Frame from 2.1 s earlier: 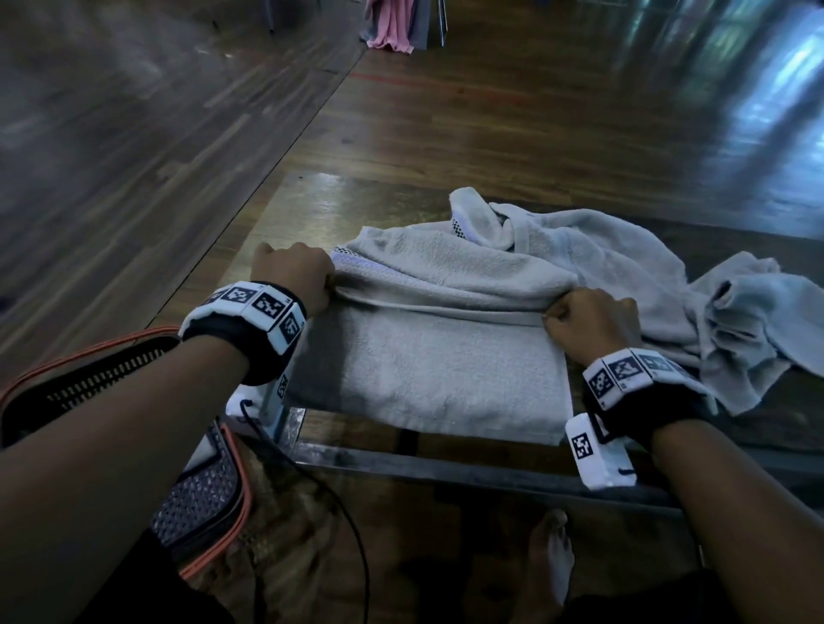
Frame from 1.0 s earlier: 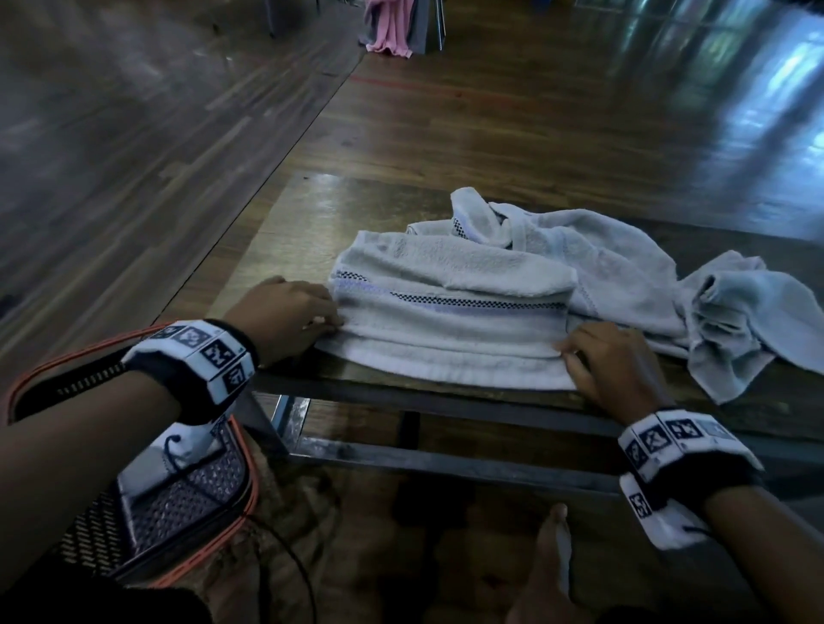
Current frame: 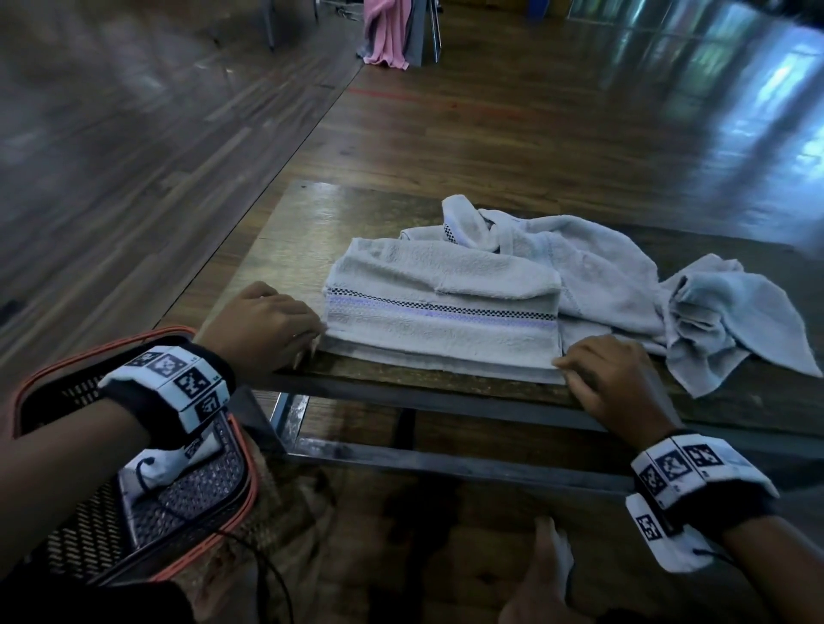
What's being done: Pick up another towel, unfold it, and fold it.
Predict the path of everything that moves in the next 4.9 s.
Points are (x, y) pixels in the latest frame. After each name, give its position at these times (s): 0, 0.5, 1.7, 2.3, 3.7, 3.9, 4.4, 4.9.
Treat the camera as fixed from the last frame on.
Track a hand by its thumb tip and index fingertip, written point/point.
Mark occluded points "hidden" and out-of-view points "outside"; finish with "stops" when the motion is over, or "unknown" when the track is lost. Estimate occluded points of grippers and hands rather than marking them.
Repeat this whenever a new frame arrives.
white towel with checkered stripe: (442, 309) (442, 314) (427, 516) (427, 363) (430, 336) (430, 335) (431, 342) (444, 366)
left hand: (311, 342)/(322, 335) (323, 394)/(322, 359) (166, 264)/(159, 259) (298, 329)/(305, 325) (305, 356)/(317, 348) (309, 386)/(316, 362) (306, 367)/(312, 357) (291, 311)/(287, 309)
right hand: (569, 377)/(561, 368) (545, 421)/(547, 381) (730, 343)/(733, 329) (563, 362)/(557, 359) (564, 386)/(555, 375) (554, 413)/(549, 379) (555, 400)/(550, 385) (632, 347)/(621, 338)

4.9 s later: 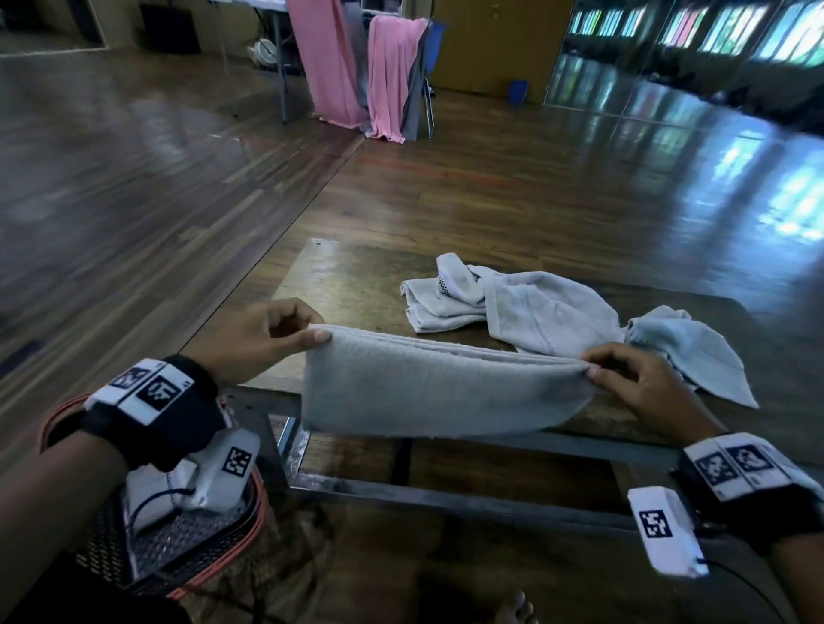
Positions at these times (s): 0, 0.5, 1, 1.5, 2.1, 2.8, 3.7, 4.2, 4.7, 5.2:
white towel with checkered stripe: (440, 383) (430, 372) (421, 379) (400, 363) (394, 354) (442, 384) (395, 377) (419, 417) (457, 410) (461, 412)
left hand: (328, 337)/(320, 337) (332, 297)/(332, 277) (411, 381)/(407, 347) (374, 338)/(378, 324) (429, 461)/(446, 420) (441, 386)/(433, 392) (341, 349)/(330, 350) (379, 362)/(379, 362) (423, 352)/(421, 351) (438, 359)/(436, 356)
right hand: (586, 372)/(576, 364) (544, 341)/(543, 333) (437, 385)/(436, 357) (503, 373)/(496, 373) (490, 376)/(495, 375) (533, 381)/(523, 361) (404, 315)/(407, 320) (460, 377)/(460, 366) (501, 358)/(504, 359) (501, 362)/(502, 365)

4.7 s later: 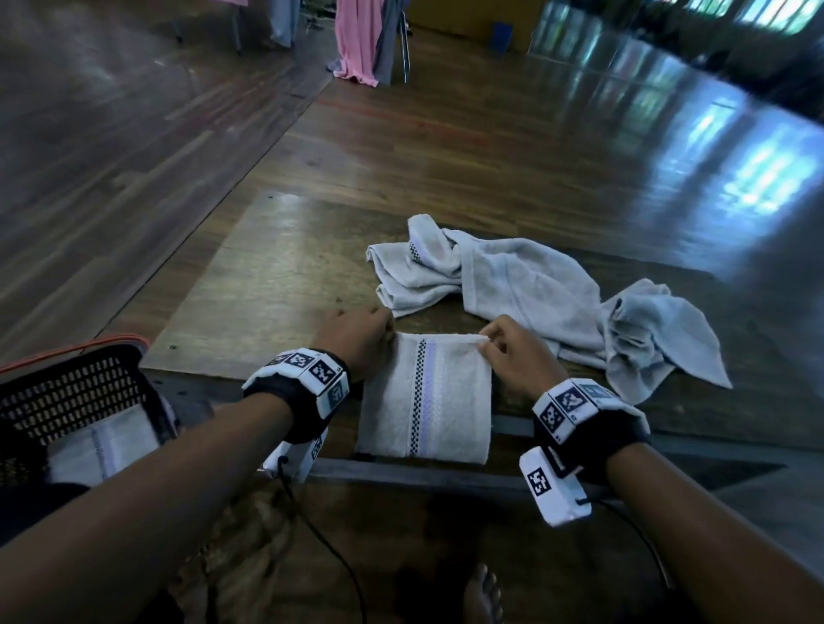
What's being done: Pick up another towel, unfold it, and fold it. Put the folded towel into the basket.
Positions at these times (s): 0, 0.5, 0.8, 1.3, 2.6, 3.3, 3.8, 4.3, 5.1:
white towel with checkered stripe: (426, 396) (431, 399) (433, 395) (435, 388) (374, 608) (75, 617) (98, 466) (107, 447) (109, 447)
left hand: (390, 331)/(387, 328) (407, 339)/(404, 334) (400, 326)/(400, 323) (415, 371)/(412, 332) (321, 619)/(335, 588) outside (46, 481)/(42, 476) (56, 462)/(43, 449) (82, 453)/(61, 436)
right hand: (477, 339)/(480, 340) (477, 343)/(478, 346) (475, 340)/(466, 345) (457, 358)/(454, 331) (425, 596)/(419, 562) (126, 558)/(133, 539) (124, 442)/(129, 434) (136, 419)/(137, 414) (115, 443)/(120, 413)

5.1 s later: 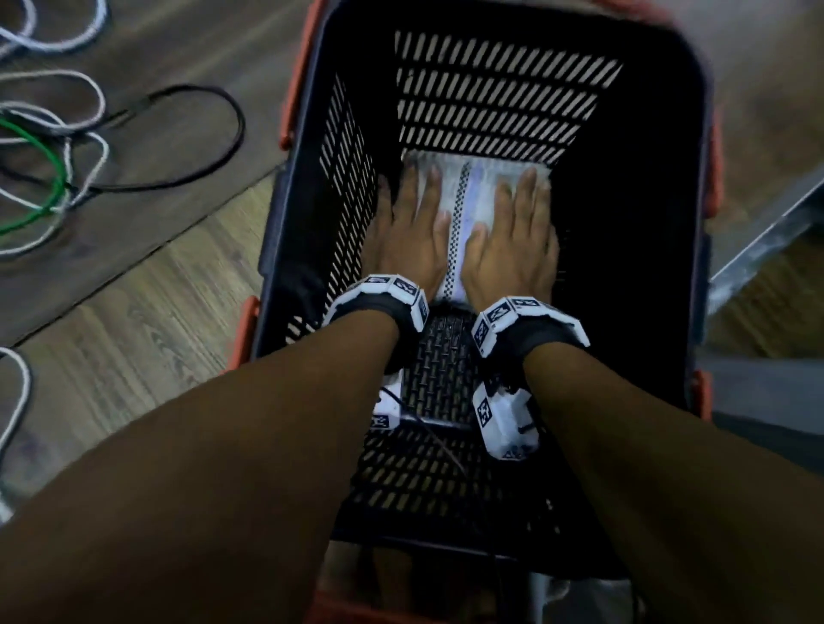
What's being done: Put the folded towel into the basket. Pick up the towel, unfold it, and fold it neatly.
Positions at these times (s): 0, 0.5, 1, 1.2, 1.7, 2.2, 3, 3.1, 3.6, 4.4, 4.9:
white towel with checkered stripe: (466, 225) (484, 283) stops
left hand: (441, 214)/(429, 164) (467, 310)/(394, 305) unknown
right hand: (481, 229)/(510, 181) (583, 408)/(746, 493) unknown

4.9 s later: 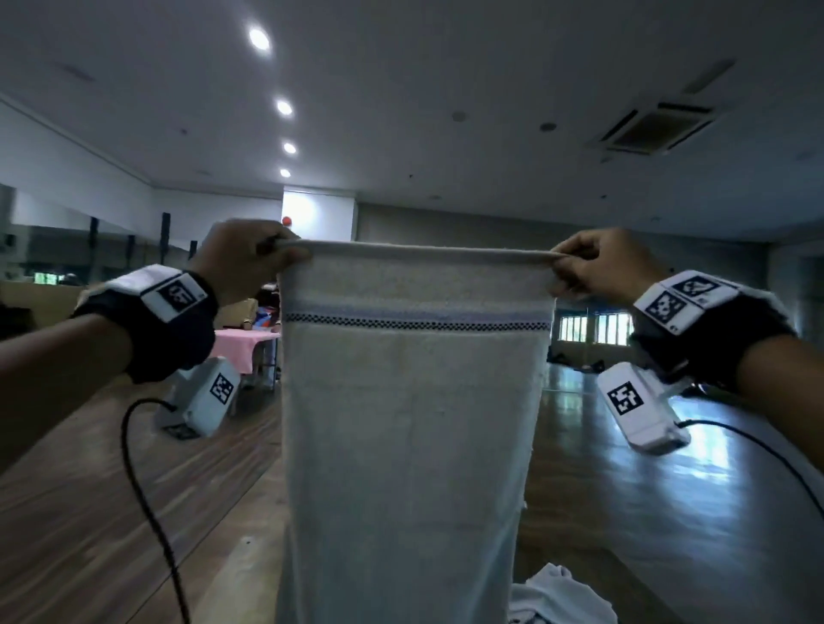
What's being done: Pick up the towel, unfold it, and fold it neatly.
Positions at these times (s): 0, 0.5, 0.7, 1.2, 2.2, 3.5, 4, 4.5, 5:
white towel with checkered stripe: (409, 431) (388, 474) (381, 471) (373, 424) outside outside outside outside (379, 608)
left hand: (304, 251)/(297, 250) (292, 331)/(291, 329) (282, 325)/(282, 319) (279, 299)/(280, 301) outside outside outside outside (260, 583)/(265, 578)
right hand: (556, 262)/(548, 259) (504, 354)/(502, 352) (494, 339)/(491, 337) (494, 326)/(489, 329) outside outside outside outside (481, 593)/(472, 587)

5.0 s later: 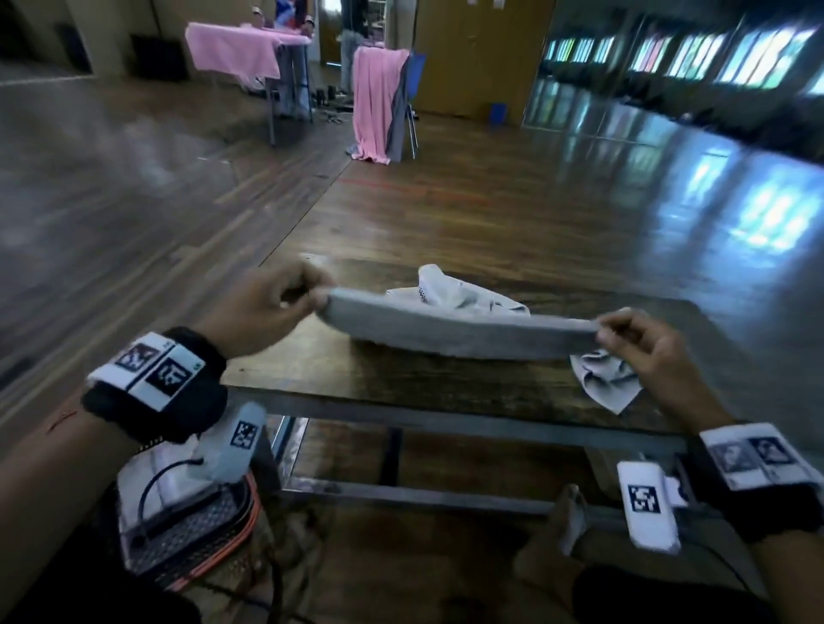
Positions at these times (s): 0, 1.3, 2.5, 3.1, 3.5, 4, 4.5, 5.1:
white towel with checkered stripe: (457, 329) (431, 386) (432, 355) (434, 372) (432, 378) (429, 378) (449, 380) (439, 376)
left hand: (322, 294)/(328, 290) (346, 340)/(339, 342) (335, 378)/(348, 369) (389, 364)/(391, 346) (393, 378)/(394, 351) (339, 383)/(326, 360) (333, 387)/(318, 387) (334, 379)/(324, 369)
right hand: (599, 333)/(595, 327) (525, 355)/(522, 355) (529, 399)/(525, 390) (496, 376)/(481, 362) (458, 386)/(452, 363) (507, 373)/(517, 358) (378, 334)/(378, 324) (346, 320)/(347, 321)

